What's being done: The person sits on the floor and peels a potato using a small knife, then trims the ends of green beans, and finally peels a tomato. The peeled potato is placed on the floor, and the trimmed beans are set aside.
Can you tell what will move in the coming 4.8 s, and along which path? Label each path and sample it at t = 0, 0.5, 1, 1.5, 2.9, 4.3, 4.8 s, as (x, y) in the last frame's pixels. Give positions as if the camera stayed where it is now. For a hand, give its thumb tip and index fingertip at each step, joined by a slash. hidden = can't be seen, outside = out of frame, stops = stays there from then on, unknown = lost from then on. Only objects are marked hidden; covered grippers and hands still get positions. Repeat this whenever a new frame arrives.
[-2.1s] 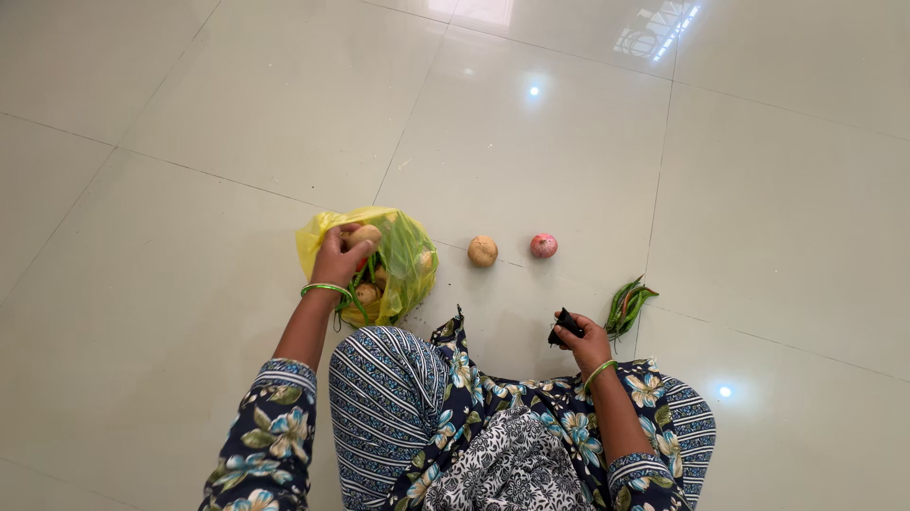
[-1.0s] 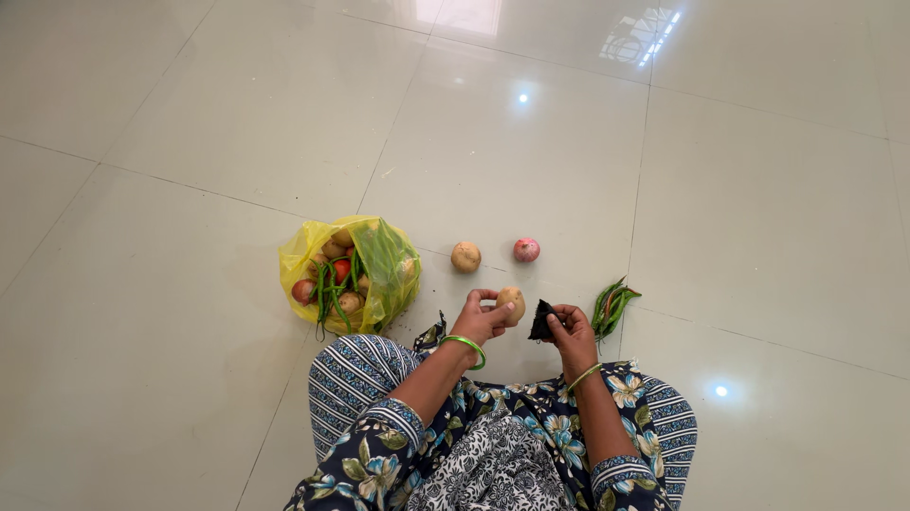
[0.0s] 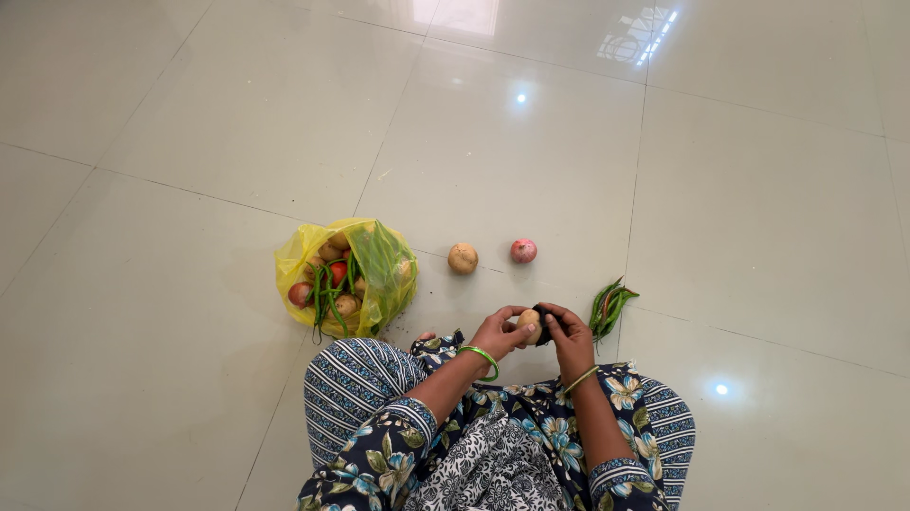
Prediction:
light brown potato: (529, 325) (522, 310) (527, 325) (531, 314) (532, 313) (534, 320) (519, 306)
left hand: (534, 328)/(529, 314) (526, 315)/(515, 296) (533, 332)/(529, 312) (533, 320)/(528, 300) (533, 321)/(527, 300) (535, 333)/(531, 307) (522, 316)/(515, 292)

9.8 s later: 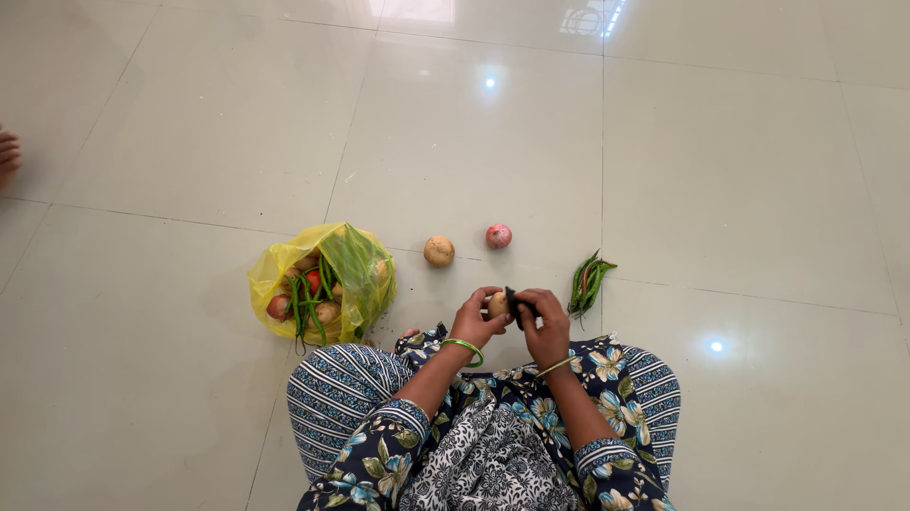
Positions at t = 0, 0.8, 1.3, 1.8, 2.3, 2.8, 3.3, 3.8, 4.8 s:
small black cloth: (515, 307) (527, 322) (516, 312) (519, 313) stops

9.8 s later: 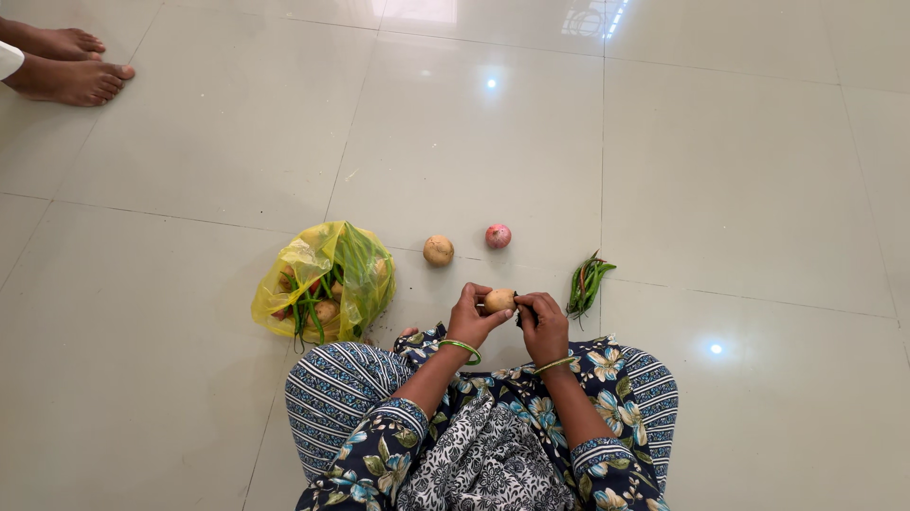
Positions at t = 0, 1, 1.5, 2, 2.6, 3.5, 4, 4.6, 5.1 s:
light brown potato: (499, 301) (496, 299) (502, 303) (498, 309) (500, 316) (499, 313) (494, 305) (496, 313) (508, 317)
left hand: (509, 311)/(490, 293) (507, 310)/(485, 290) (509, 321)/(497, 291) (504, 328)/(499, 296) (500, 334)/(503, 304) (501, 331)/(501, 300) (502, 324)/(489, 294) (509, 322)/(495, 301) (518, 335)/(502, 306)
right hand: (523, 305)/(519, 299) (520, 306)/(515, 298) (532, 302)/(530, 295) (518, 309)/(511, 304) (517, 314)/(514, 312) (518, 314)/(513, 307) (514, 315)/(512, 310) (507, 318)/(499, 306) (523, 302)/(513, 300)

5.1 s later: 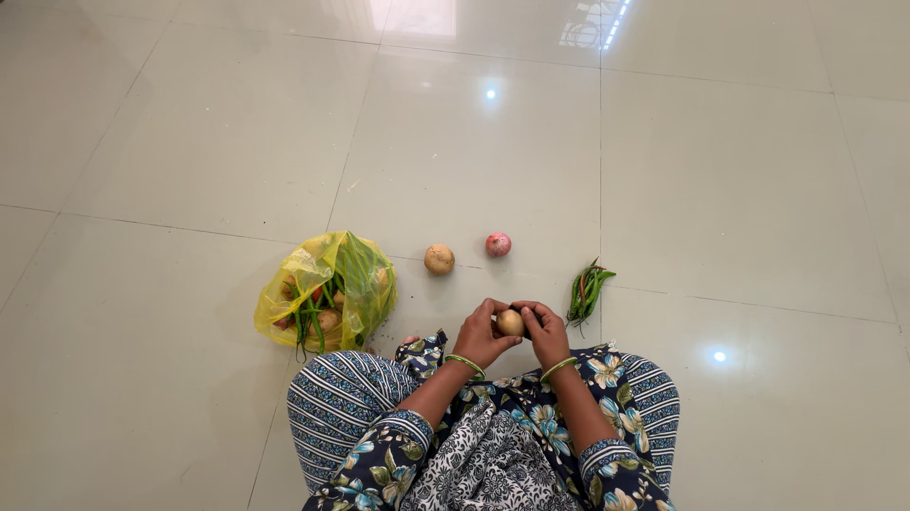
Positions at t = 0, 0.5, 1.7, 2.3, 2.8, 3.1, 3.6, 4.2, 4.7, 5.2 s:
light brown potato: (509, 322) (500, 313) (508, 317) (511, 323) (514, 328) (509, 318) (494, 307) (491, 305) (495, 314) (510, 321)
small black cloth: (526, 324) (517, 328) (523, 326) (515, 318) (509, 311) (523, 329) (515, 324) (524, 318) stops
left hand: (519, 340)/(503, 312) (509, 329)/(485, 303) (520, 334)/(501, 311) (513, 334)/(498, 317) (525, 345)/(511, 314) (519, 337)/(505, 313) (508, 316)/(487, 302) (506, 313)/(485, 299) (513, 322)/(485, 310) (520, 331)/(503, 314)
right hand: (524, 308)/(513, 306) (521, 312)/(509, 309) (527, 306)/(506, 304) (507, 320)/(495, 308) (523, 305)/(504, 308) (525, 305)/(507, 306) (513, 313)/(507, 302) (520, 317)/(520, 306) (516, 315)/(518, 309) (524, 310)/(518, 306)

